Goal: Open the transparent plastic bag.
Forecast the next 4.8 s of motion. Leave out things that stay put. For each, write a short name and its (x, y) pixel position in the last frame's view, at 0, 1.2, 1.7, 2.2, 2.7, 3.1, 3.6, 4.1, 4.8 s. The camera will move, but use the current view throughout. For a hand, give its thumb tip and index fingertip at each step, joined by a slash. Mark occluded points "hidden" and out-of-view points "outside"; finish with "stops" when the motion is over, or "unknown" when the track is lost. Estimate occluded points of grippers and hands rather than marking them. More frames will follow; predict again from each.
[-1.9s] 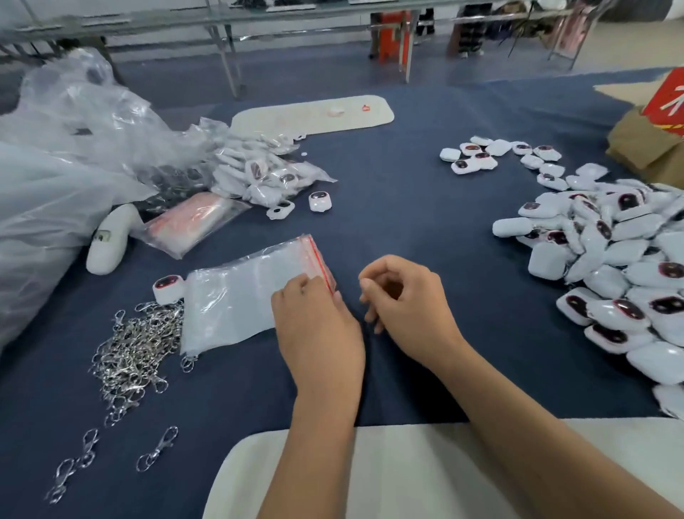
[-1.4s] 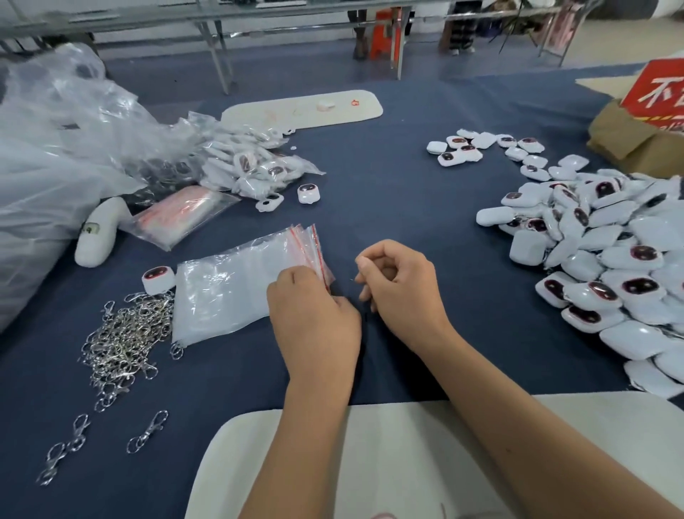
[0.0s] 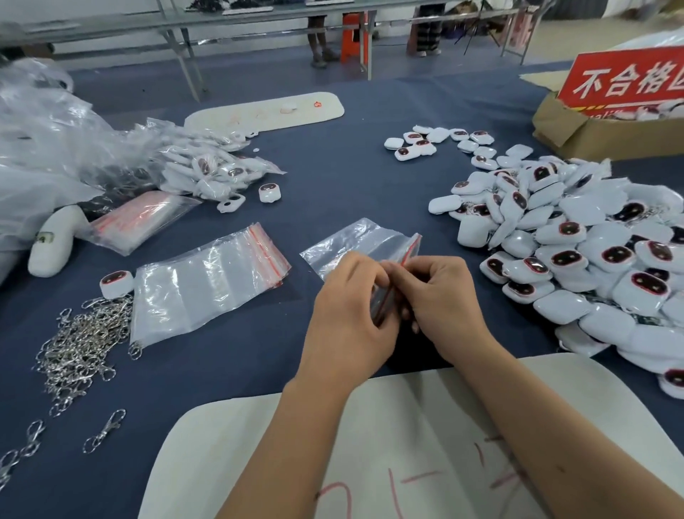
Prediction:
transparent zip bag with red seal: (358, 251) (350, 255) (369, 276) (376, 273) (349, 303) (335, 294) (329, 287) (333, 282) (289, 300)
left hand: (390, 304)/(381, 290) (364, 291)/(356, 280) (333, 253)/(336, 250) (326, 251)/(315, 238) (290, 278)/(289, 260) (267, 268)/(268, 257) (264, 269)/(263, 257) (262, 263)/(257, 251) (368, 271)/(353, 284)
right hand: (385, 261)/(393, 294) (376, 290)/(381, 289) (402, 266)/(403, 254) (416, 230)/(407, 235) (377, 273)/(376, 272) (380, 260)/(371, 281) (375, 280)/(364, 253) (395, 274)/(397, 259) (376, 282)/(382, 257)

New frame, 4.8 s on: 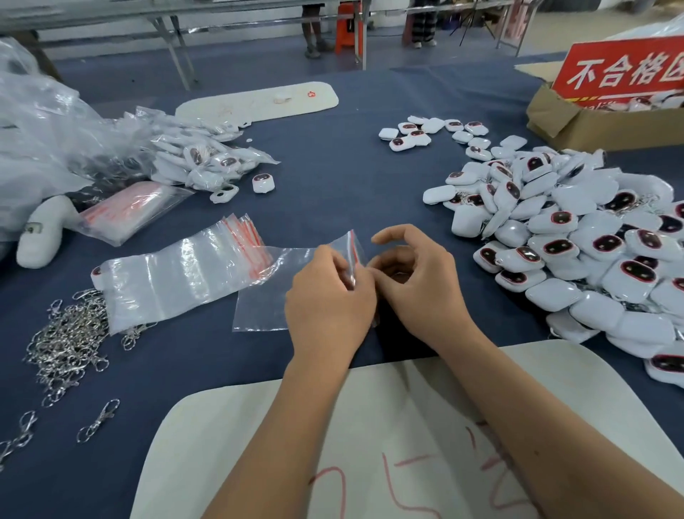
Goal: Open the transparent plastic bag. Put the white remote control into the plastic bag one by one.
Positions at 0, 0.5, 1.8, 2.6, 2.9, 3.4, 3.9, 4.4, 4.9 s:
transparent zip bag with red seal: (283, 289) (278, 284) (334, 264) (259, 295) (255, 301) (273, 293) stops
white keychain remote control: (519, 259) (519, 259) (519, 259) (432, 251) (401, 243) (365, 261) (374, 272) (364, 270) (365, 264)
left hand: (362, 260)/(347, 273) (353, 263)/(344, 274) (319, 264)/(320, 279) (312, 284)/(320, 280) (328, 253)/(319, 271) (352, 260)/(349, 254) (364, 261)/(363, 266) (348, 256)/(356, 269) (359, 258)/(362, 255)
right hand: (370, 271)/(376, 246) (366, 274)/(370, 256) (403, 263)/(400, 257) (439, 268)/(426, 236) (400, 249)/(389, 237) (377, 261)/(372, 236) (378, 258)/(381, 240) (382, 256)/(366, 254) (386, 254)/(370, 243)

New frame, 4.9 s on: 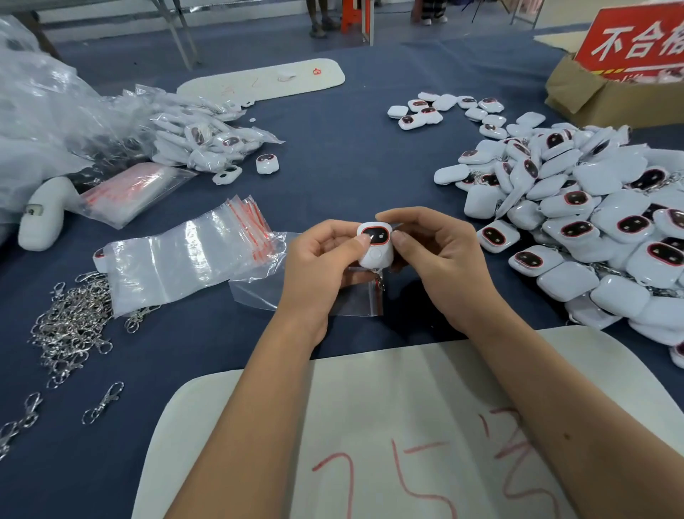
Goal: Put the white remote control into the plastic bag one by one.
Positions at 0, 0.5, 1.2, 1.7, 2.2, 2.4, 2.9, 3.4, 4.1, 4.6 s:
white keychain remote control: (374, 244) (376, 240) (376, 232) (387, 178) (596, 69) (643, 7) hidden hidden hidden hidden
white keychain remote control: (451, 174) (451, 174) (451, 174) (451, 174) (451, 174) (450, 178) (448, 187) (446, 197) (364, 230) (355, 246)
left hand: (367, 239)/(371, 236) (377, 247)/(374, 228) (373, 237)/(376, 225) (372, 194)/(379, 185) (557, 87)/(573, 81) (623, 34)/(632, 22) (497, 144)/(497, 147) (439, 193)/(429, 179) (352, 224)/(356, 223) (339, 234)/(350, 242)
right hand: (396, 235)/(379, 223) (397, 234)/(383, 221) (383, 233)/(383, 226) (392, 181)/(390, 177) (581, 90)/(591, 75) (646, 36)/(645, 27) (564, 100)/(549, 93) (484, 193)/(476, 181) (365, 233)/(366, 207) (367, 244)/(353, 232)

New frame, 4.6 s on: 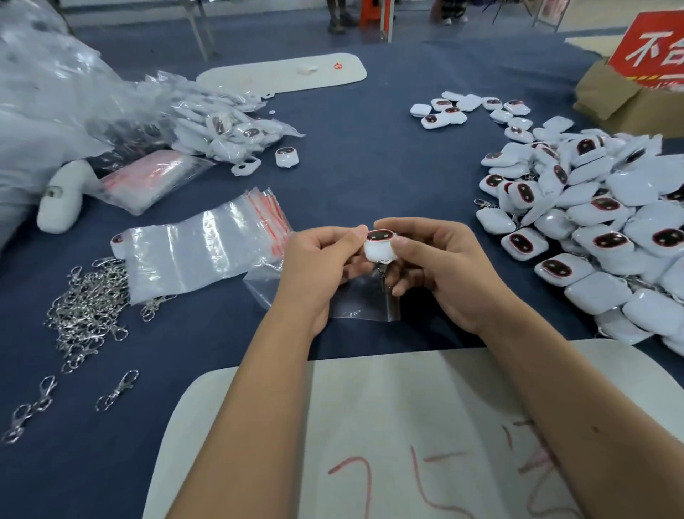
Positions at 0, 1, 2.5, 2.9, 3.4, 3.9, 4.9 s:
transparent zip bag with red seal: (347, 292) (347, 292) (347, 292) (347, 292) (347, 292) (288, 273) (291, 269)
white keychain remote control: (379, 245) (383, 232) (389, 232) (386, 235) (385, 236) (424, 210) (408, 209)
left hand: (362, 232)/(373, 241) (379, 231)/(377, 227) (374, 244)/(382, 225) (372, 236)/(375, 234) (371, 238)/(374, 236) (384, 246)/(361, 248) (368, 244)/(365, 238)
right hand: (391, 244)/(377, 231) (390, 236)/(377, 219) (389, 245)/(382, 227) (386, 247)/(377, 229) (386, 249)/(376, 230) (420, 217)/(416, 208) (406, 216)/(409, 217)

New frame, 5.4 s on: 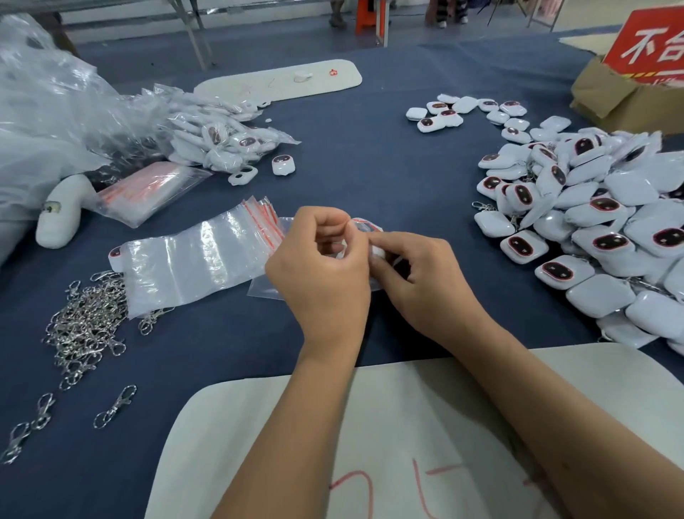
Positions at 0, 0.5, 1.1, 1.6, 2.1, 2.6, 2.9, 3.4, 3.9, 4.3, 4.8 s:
transparent zip bag with red seal: (276, 273) (295, 272) (309, 276) stops
white keychain remote control: (376, 251) (340, 264) (290, 281) stops
white keychain remote control: (494, 224) (494, 224) (442, 234) (403, 241) (402, 241) (403, 241) (402, 238) (393, 227) (391, 229) (383, 235) (386, 227)
left hand: (345, 223)/(345, 222) (380, 241)/(383, 233) (385, 239)/(385, 243) (370, 239)/(375, 240) (385, 240)/(383, 234) (384, 243)/(395, 232) (388, 240)/(397, 224) (383, 240)/(388, 216) (385, 238)/(386, 221) (377, 235)/(380, 229) (377, 231)/(378, 223)
right hand: (369, 253)/(355, 252) (385, 265)/(377, 286) (448, 232)/(441, 213) (419, 227)/(408, 220) (412, 219)/(399, 229) (417, 215)/(397, 224) (419, 214)/(399, 215) (396, 232)/(394, 213) (401, 232)/(394, 216) (393, 239)/(384, 213) (390, 242)/(381, 225)

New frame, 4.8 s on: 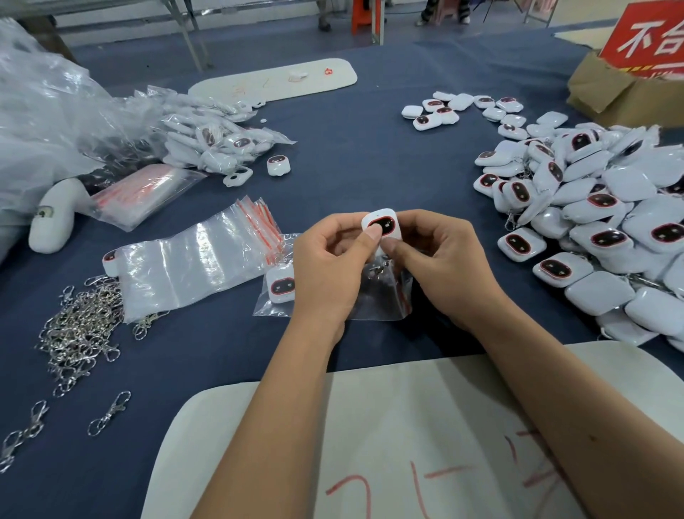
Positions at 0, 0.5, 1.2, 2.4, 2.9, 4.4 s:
white keychain remote control: (382, 227) (411, 211) (398, 239) (393, 251) hidden (300, 282)
white keychain remote control: (522, 244) (522, 244) (522, 244) (522, 244) (522, 244) (418, 236)
left hand: (372, 231)/(374, 222) (368, 240)/(370, 232) (366, 249)/(375, 256) (373, 243)/(376, 254) (361, 229)/(367, 240) (372, 246)/(380, 241)
right hand: (386, 242)/(377, 225) (408, 216)/(404, 211) (412, 228)/(403, 229) (398, 227)/(391, 239) (383, 248)/(371, 266) (414, 246)/(417, 236)

